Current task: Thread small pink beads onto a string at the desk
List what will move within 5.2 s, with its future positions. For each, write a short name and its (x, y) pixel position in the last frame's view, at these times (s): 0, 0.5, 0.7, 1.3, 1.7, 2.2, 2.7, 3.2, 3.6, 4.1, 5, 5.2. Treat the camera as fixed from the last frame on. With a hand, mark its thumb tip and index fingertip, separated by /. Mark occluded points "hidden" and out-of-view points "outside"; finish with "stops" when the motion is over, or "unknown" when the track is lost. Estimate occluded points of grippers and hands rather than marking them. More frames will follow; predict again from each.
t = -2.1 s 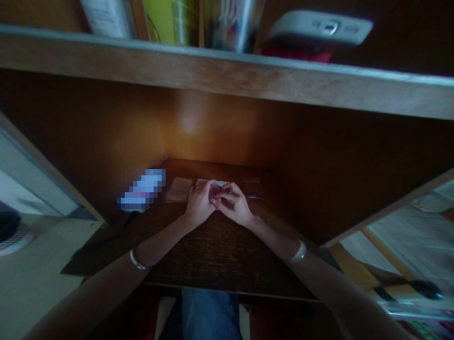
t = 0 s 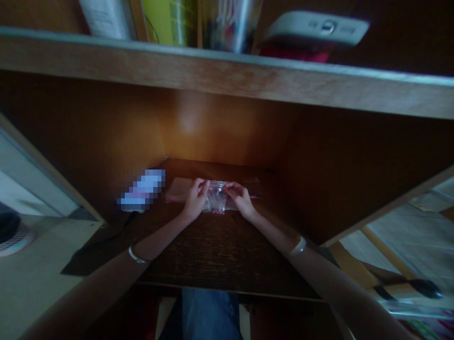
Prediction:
left hand: (209, 182)/(208, 186) (213, 184)/(212, 188) (212, 185)/(212, 188) (215, 186)/(215, 188) (216, 188)/(216, 190) (217, 189)/(217, 191) (218, 190)/(218, 192) (218, 190)/(218, 193) (218, 189)/(219, 194) (216, 187)/(216, 189) (213, 183)/(213, 186) (215, 183)/(215, 186)
right hand: (224, 187)/(225, 189) (225, 187)/(226, 189) (224, 187)/(226, 188) (223, 187)/(224, 189) (223, 187)/(224, 190) (220, 189)/(220, 191) (220, 190)/(220, 192) (220, 190)/(219, 192) (219, 191)/(219, 191) (221, 189)/(220, 189) (221, 195)/(219, 190) (230, 199)/(228, 196)

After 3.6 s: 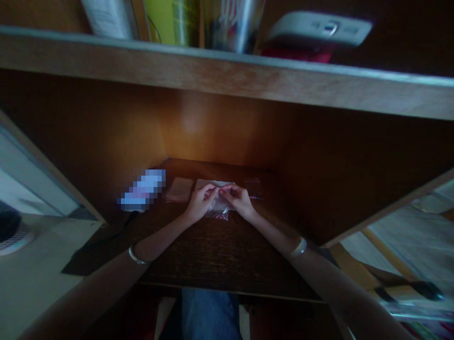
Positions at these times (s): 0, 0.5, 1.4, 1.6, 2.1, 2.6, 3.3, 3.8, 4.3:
small clear zip bag with pink beads: (219, 203) (219, 203) (218, 198) (221, 198) (244, 183) (254, 188) stops
left hand: (219, 189)/(219, 194) (217, 187)/(217, 190) (213, 183)/(213, 186) (216, 183)/(216, 186) (236, 185)/(234, 176) (245, 190)/(247, 179) (184, 184)/(179, 187) (179, 188)/(176, 178) (176, 189)/(176, 188)
right hand: (220, 192)/(220, 191) (221, 189)/(220, 189) (222, 196)/(219, 190) (230, 199)/(228, 196) (253, 183)/(251, 181) (259, 189)/(257, 183) (265, 225)/(267, 236) (231, 207)/(232, 205) (217, 201)/(215, 200)

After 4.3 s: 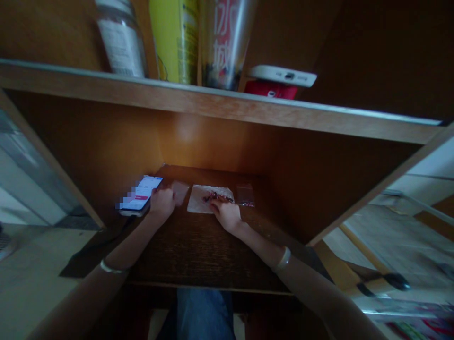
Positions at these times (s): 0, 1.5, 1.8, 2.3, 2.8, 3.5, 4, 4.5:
small clear zip bag: (179, 193) (195, 185) (198, 188) (200, 191) (220, 192) (219, 192) (208, 193) (201, 189)
left hand: (173, 194)/(173, 194) (193, 188)/(194, 190) (197, 192)/(197, 193) (203, 198)/(188, 175) (206, 205)/(209, 203) (204, 206)/(205, 206) (199, 202)/(198, 204) (203, 205)/(203, 208)
right hand: (212, 205)/(210, 205) (206, 204)/(202, 201) (209, 202)/(205, 202) (209, 205)/(207, 206) (210, 204)/(209, 206) (209, 205)/(207, 209) (211, 205)/(213, 209) (211, 206)/(206, 202)

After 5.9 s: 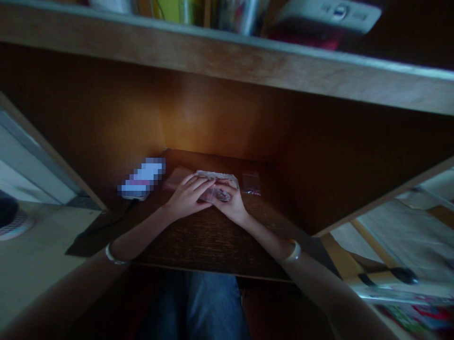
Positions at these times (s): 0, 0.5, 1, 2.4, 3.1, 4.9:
small clear zip bag: (211, 193) (204, 187) (206, 190) (206, 192) (205, 188) (200, 187)
left hand: (212, 201)/(216, 184) (213, 195)/(208, 178) (214, 198)/(210, 180) (215, 199)/(211, 182) (213, 193)/(208, 179) (204, 184)/(208, 178)
right hand: (209, 195)/(209, 188) (216, 193)/(214, 192) (216, 187)/(217, 187) (222, 185)/(221, 184) (223, 190)/(220, 192) (223, 191)/(221, 189)

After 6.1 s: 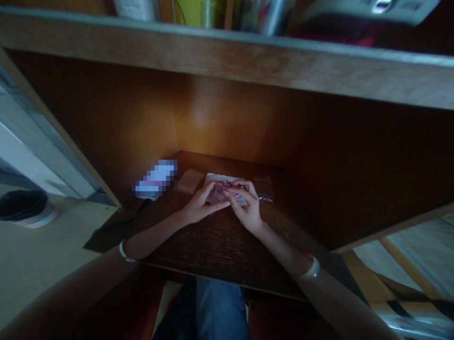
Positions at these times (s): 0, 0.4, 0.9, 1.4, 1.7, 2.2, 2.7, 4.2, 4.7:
left hand: (227, 202)/(228, 188) (223, 194)/(221, 183) (222, 194)/(220, 182) (222, 195)/(221, 182) (225, 198)/(222, 183) (227, 203)/(224, 185) (226, 199)/(223, 183) (225, 198)/(220, 182) (226, 201)/(222, 183)
right hand: (228, 194)/(224, 190) (237, 192)/(234, 182) (229, 197)/(224, 194) (234, 194)/(231, 194) (235, 193)/(233, 194) (228, 193)/(224, 189) (231, 194)/(228, 186) (234, 185)/(231, 184) (229, 192)/(226, 190)

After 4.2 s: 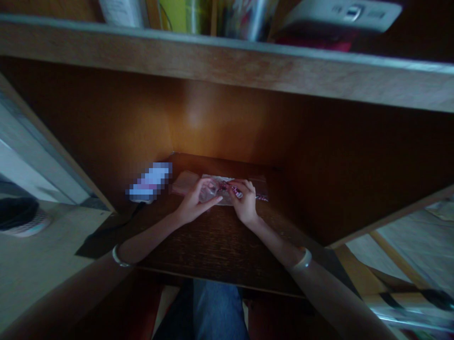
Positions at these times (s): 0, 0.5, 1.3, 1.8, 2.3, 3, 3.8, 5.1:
small clear zip bag: (209, 192) (212, 195) (216, 196) (216, 197) (216, 197) (217, 200) (216, 202) (234, 188)
left hand: (219, 198)/(215, 183) (221, 202)/(216, 184) (209, 185)/(209, 187) (209, 185)/(209, 188) (210, 186)/(210, 187) (213, 190)/(214, 190) (213, 192)/(216, 192) (229, 188)/(230, 185)
right hand: (229, 186)/(226, 184) (223, 192)/(220, 190) (229, 189)/(227, 179) (229, 190)/(226, 182) (226, 187)/(224, 189) (222, 191)/(220, 193) (220, 193)/(218, 193) (237, 183)/(237, 179)

